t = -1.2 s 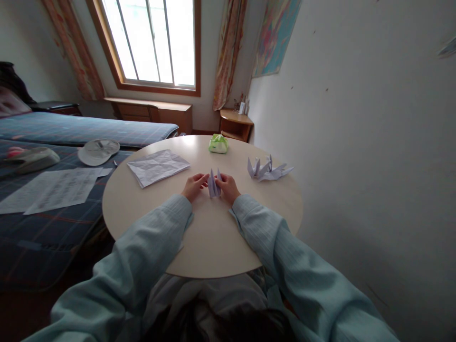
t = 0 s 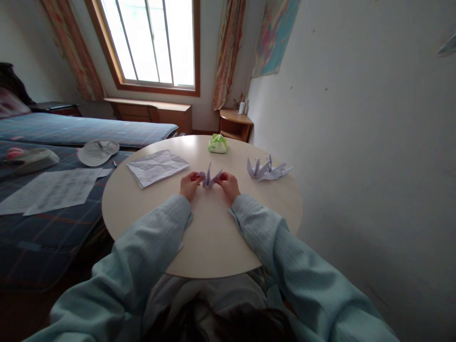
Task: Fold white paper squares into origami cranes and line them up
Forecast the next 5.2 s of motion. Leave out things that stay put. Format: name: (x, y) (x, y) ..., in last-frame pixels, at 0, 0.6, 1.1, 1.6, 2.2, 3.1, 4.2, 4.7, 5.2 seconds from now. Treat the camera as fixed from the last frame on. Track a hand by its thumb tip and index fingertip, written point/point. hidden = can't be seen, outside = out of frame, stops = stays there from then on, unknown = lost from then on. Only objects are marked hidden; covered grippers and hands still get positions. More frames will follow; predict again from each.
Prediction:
white origami crane: (209, 180) (208, 180) (216, 175) (238, 168) (242, 163) stops
creased white paper square: (157, 166) (157, 166) (157, 166) (157, 166) (157, 166) (158, 165) (205, 188) (203, 192) (208, 194)
left hand: (206, 176)/(203, 177) (201, 180)/(199, 180) (202, 177)/(200, 174) (187, 177)/(187, 171) (170, 177)/(166, 169) (164, 173)/(163, 175) (193, 188)/(194, 197) (201, 189)/(201, 190) (215, 198)/(216, 186)
right hand: (214, 179)/(215, 179) (217, 182)/(218, 180) (219, 178)/(220, 177) (240, 168)/(239, 167) (245, 164)/(246, 161) (231, 170)/(232, 164) (223, 175)/(226, 166) (214, 187)/(213, 189) (222, 185)/(224, 176)

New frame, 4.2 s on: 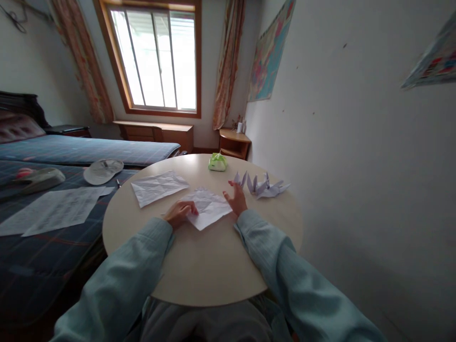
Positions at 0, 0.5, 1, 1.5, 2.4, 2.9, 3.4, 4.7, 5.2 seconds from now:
creased white paper square: (205, 207) (203, 210) (209, 212) (209, 209) (210, 207) (209, 210) (210, 205) (213, 211) (214, 214)
left hand: (193, 206)/(194, 216) (202, 208)/(202, 208) (215, 216)/(216, 204) unknown
right hand: (224, 193)/(226, 183) (215, 205)/(213, 207) (222, 203)/(224, 193) (222, 204)/(224, 191) (228, 201)/(227, 201) (230, 201)/(228, 201) (233, 201)/(227, 200) (219, 208)/(214, 203) (220, 206)/(218, 203)

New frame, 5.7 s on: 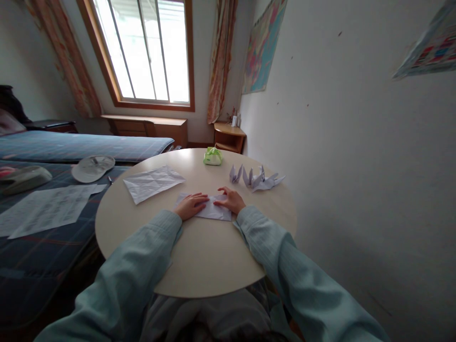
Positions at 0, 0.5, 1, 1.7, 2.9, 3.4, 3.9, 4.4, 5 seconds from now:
creased white paper square: (209, 207) (211, 204) (207, 201) (203, 202) (207, 203) (208, 203) (206, 202) (202, 182) (204, 191)
left hand: (206, 205)/(210, 200) (207, 207)/(210, 200) (203, 203)/(206, 195) (199, 202)/(202, 192) (204, 204)/(204, 195) (206, 205)/(205, 195) (207, 209)/(206, 196) (199, 191)/(195, 204) (202, 194)/(192, 206)
right hand: (214, 203)/(218, 191) (220, 197)/(221, 190) (217, 199)/(215, 196) (214, 206)/(211, 206) (212, 201)/(212, 194) (215, 198)/(213, 189) (219, 188)/(215, 188) (215, 191)/(213, 189) (212, 195)/(213, 198)

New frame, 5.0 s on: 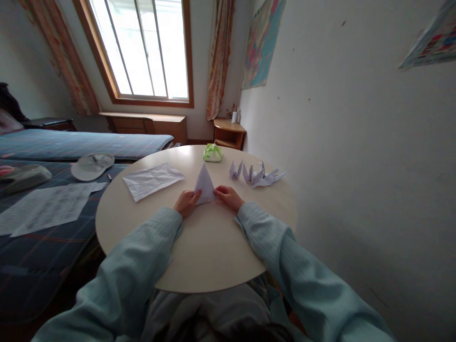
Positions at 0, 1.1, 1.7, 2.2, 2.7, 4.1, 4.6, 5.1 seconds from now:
creased white paper square: (204, 187) (211, 211) (204, 206) (212, 206) (212, 206) (206, 204) stops
left hand: (202, 191)/(193, 203) (195, 186)/(198, 193) (187, 184)/(185, 185) (199, 193)/(201, 186) (204, 200)/(205, 192) (201, 198)/(205, 191) stops
right hand: (212, 192)/(213, 194) (213, 193)/(211, 194) (212, 199)/(210, 190) (216, 195)/(214, 190) (215, 193)/(215, 187) (212, 202)/(208, 200) (210, 208)/(207, 205) (209, 212)/(207, 208)

